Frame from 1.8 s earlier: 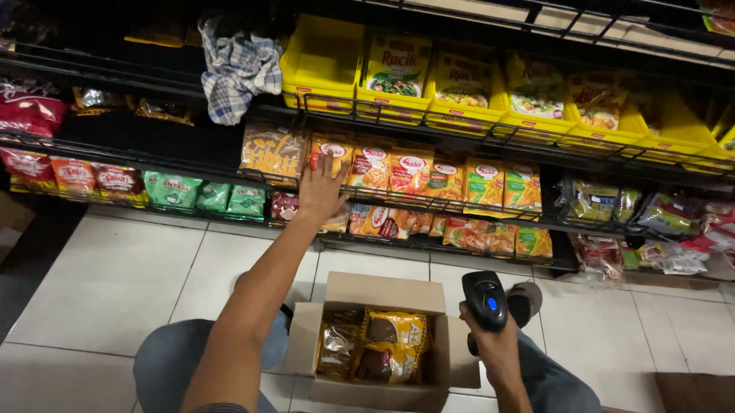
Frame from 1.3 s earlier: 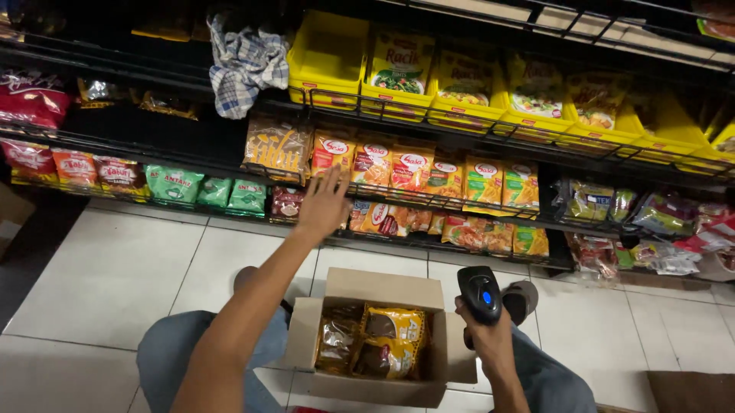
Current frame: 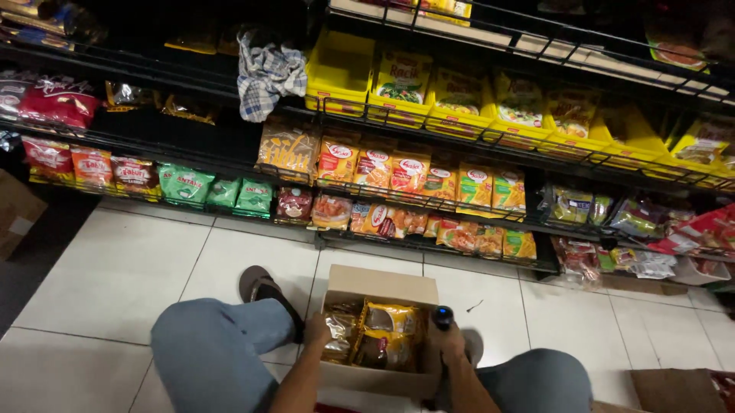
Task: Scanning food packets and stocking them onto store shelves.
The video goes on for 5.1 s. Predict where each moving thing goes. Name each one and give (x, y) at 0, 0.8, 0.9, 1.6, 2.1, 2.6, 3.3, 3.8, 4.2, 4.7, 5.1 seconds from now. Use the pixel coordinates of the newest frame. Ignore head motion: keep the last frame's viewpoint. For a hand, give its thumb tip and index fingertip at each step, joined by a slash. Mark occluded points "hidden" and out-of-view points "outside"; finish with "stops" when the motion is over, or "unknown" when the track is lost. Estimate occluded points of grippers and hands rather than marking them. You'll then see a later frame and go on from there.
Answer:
black barcode scanner: (442, 319) (398, 298) (390, 297) (355, 298) (344, 287) (293, 272) (287, 268) (287, 269) (287, 271) (238, 298) (192, 274)
open cardboard box of yellow packets: (377, 332) (337, 316) (331, 316) (296, 308) (286, 298) (236, 283) (234, 278) (233, 280) (225, 279) stops
left hand: (325, 319)/(322, 316) (281, 314)/(277, 299) (276, 314)/(271, 298) (245, 307)/(239, 288) (231, 303)/(229, 287) (185, 281)/(184, 273) (194, 283)/(192, 267) (190, 278)/(187, 269) (209, 263)/(192, 243) (241, 279)/(237, 266) (236, 290)/(238, 277)
right hand: (430, 319)/(431, 321) (390, 313)/(404, 316) (381, 312)/(396, 314) (351, 315)/(366, 310) (341, 305)/(355, 301) (294, 283)/(306, 283) (288, 284)/(300, 284) (288, 285)/(303, 282) (298, 285)/(313, 276) (257, 315)/(269, 288) (241, 242)/(248, 230)

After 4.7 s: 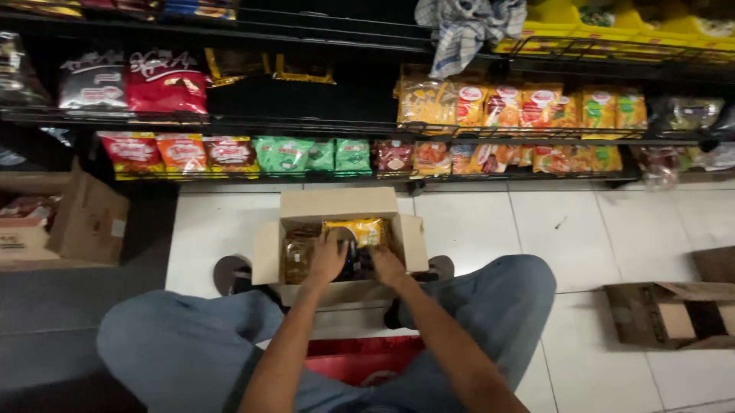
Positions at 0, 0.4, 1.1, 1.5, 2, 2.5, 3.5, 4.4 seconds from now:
checkered cloth: (467, 25) (467, 25) outside (341, 181) (392, 188) (266, 78) (329, 100) (297, 98)
left hand: (347, 242)/(336, 228) (345, 254)/(339, 240) (333, 237)/(331, 232) (340, 193)/(357, 193) (373, 193)/(395, 188) (277, 103)/(254, 65) (346, 114)/(338, 106) (298, 107)/(288, 95)
right hand: (364, 272)/(366, 244) (364, 207)/(366, 193) (443, 6)/outside (367, 210)/(372, 190) (408, 199)/(404, 174) (396, 210)/(386, 194) (395, 224)/(390, 211) (397, 232)/(392, 216)

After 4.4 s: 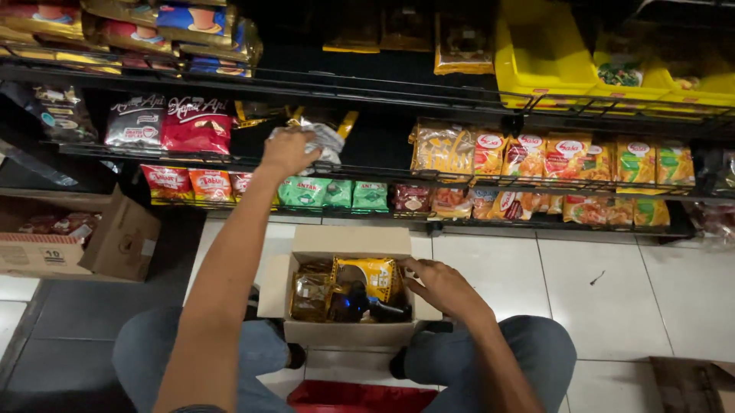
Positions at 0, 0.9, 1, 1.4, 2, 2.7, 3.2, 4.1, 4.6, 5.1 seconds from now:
checkered cloth: (318, 145) (278, 190) (277, 193) (265, 189) (280, 241) (278, 211) (261, 137) (264, 157) (229, 148) (275, 167)
yellow and brown packet: (326, 122) (309, 135) (310, 136) (301, 128) (288, 118) (170, 100) (170, 100) (170, 100) (314, 123) (284, 114)
left hand: (319, 153)/(311, 141) (275, 198)/(273, 199) (278, 202)/(276, 201) (276, 206)/(274, 202) (287, 224)/(288, 216) (264, 197)/(266, 193) (232, 163)/(214, 141) (280, 172)/(236, 134) (210, 146)/(180, 145) (261, 162)/(239, 152)
right hand: (406, 282)/(402, 265) (323, 154)/(347, 150) (322, 150)/(347, 142) (345, 129)/(359, 125) (316, 111)/(331, 102) (279, 143)/(279, 129) (260, 139)/(260, 122) (273, 144)/(268, 130) (338, 133)/(344, 117) (284, 140)/(285, 119)

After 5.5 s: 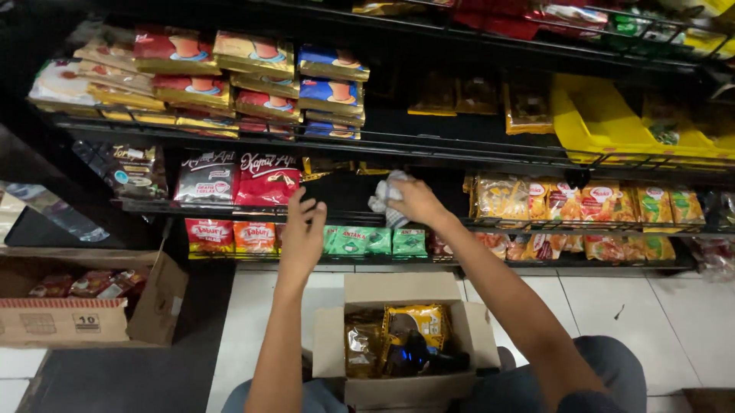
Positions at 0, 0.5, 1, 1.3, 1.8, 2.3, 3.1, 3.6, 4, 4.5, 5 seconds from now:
checkered cloth: (393, 197) (333, 203) (448, 208) (364, 192) (336, 212) (331, 215) (409, 221) stops
left hand: (325, 206)/(301, 187) (306, 212)/(302, 200) (291, 210)/(292, 200) (272, 202)/(272, 195) (231, 212)/(231, 203) (241, 210)/(245, 200) (311, 211)/(311, 213) (311, 213)/(306, 215) (315, 214)/(308, 219) (361, 215)/(358, 217) (303, 218)/(300, 217)
right hand: (388, 201)/(383, 178) (327, 208)/(329, 195) (441, 211)/(445, 190) (358, 201)/(356, 175) (342, 235)/(327, 229) (341, 239)/(326, 233) (404, 230)/(405, 188) (401, 223)/(407, 192) (400, 225)/(407, 197) stops

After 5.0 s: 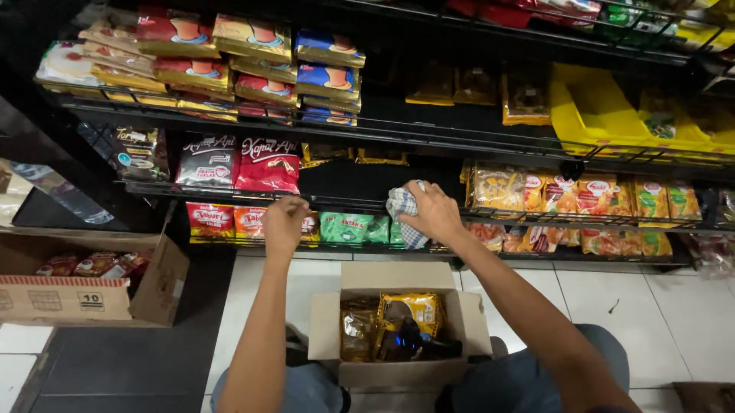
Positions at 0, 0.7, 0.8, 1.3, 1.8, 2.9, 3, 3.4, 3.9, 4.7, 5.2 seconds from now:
checkered cloth: (407, 212) (405, 214) (405, 213) (402, 211) (372, 205) (378, 219) (353, 214) (417, 215) (526, 236) (332, 215) (190, 194)
left hand: (307, 204)/(304, 204) (313, 195)/(312, 203) (314, 197)/(312, 202) (356, 201)/(346, 213) (272, 178)/(274, 176) (201, 183)/(216, 201) (220, 185)/(227, 196) (230, 190)/(228, 185) (230, 188)/(227, 189) (208, 183)/(208, 184) (150, 222)/(149, 212)
right hand: (401, 218)/(408, 189) (399, 220)/(406, 192) (399, 220)/(406, 192) (397, 221)/(403, 190) (363, 214)/(369, 183) (385, 240)/(374, 221) (351, 226)/(337, 207) (426, 232)/(407, 218) (517, 245)/(537, 222) (331, 220)/(345, 201) (212, 208)/(181, 191)

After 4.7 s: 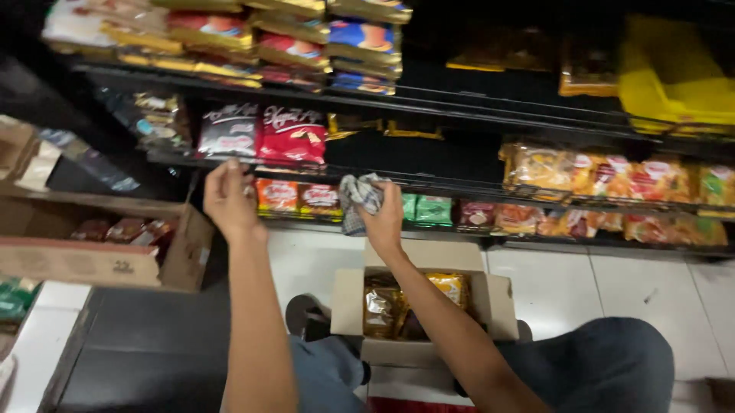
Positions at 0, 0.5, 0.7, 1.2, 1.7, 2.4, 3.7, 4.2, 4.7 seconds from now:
checkered cloth: (359, 200) (213, 174) (256, 175) (339, 193) (439, 210) (437, 211) (549, 259) (514, 91) (450, 113)
left hand: (232, 164)/(232, 165) (175, 202)/(174, 190) (177, 201)/(182, 190) (273, 164)/(271, 152) (315, 159)/(296, 169) (331, 164)/(319, 159) (472, 294)/(462, 269) (414, 213)/(407, 179) (404, 234)/(403, 216)
right hand: (357, 205)/(374, 185) (236, 189)/(204, 171) (278, 189)/(249, 174) (367, 203)/(342, 192) (457, 235)/(442, 203) (451, 235)/(439, 198) (554, 265)/(570, 227) (507, 106)/(513, 69) (426, 91)/(421, 89)

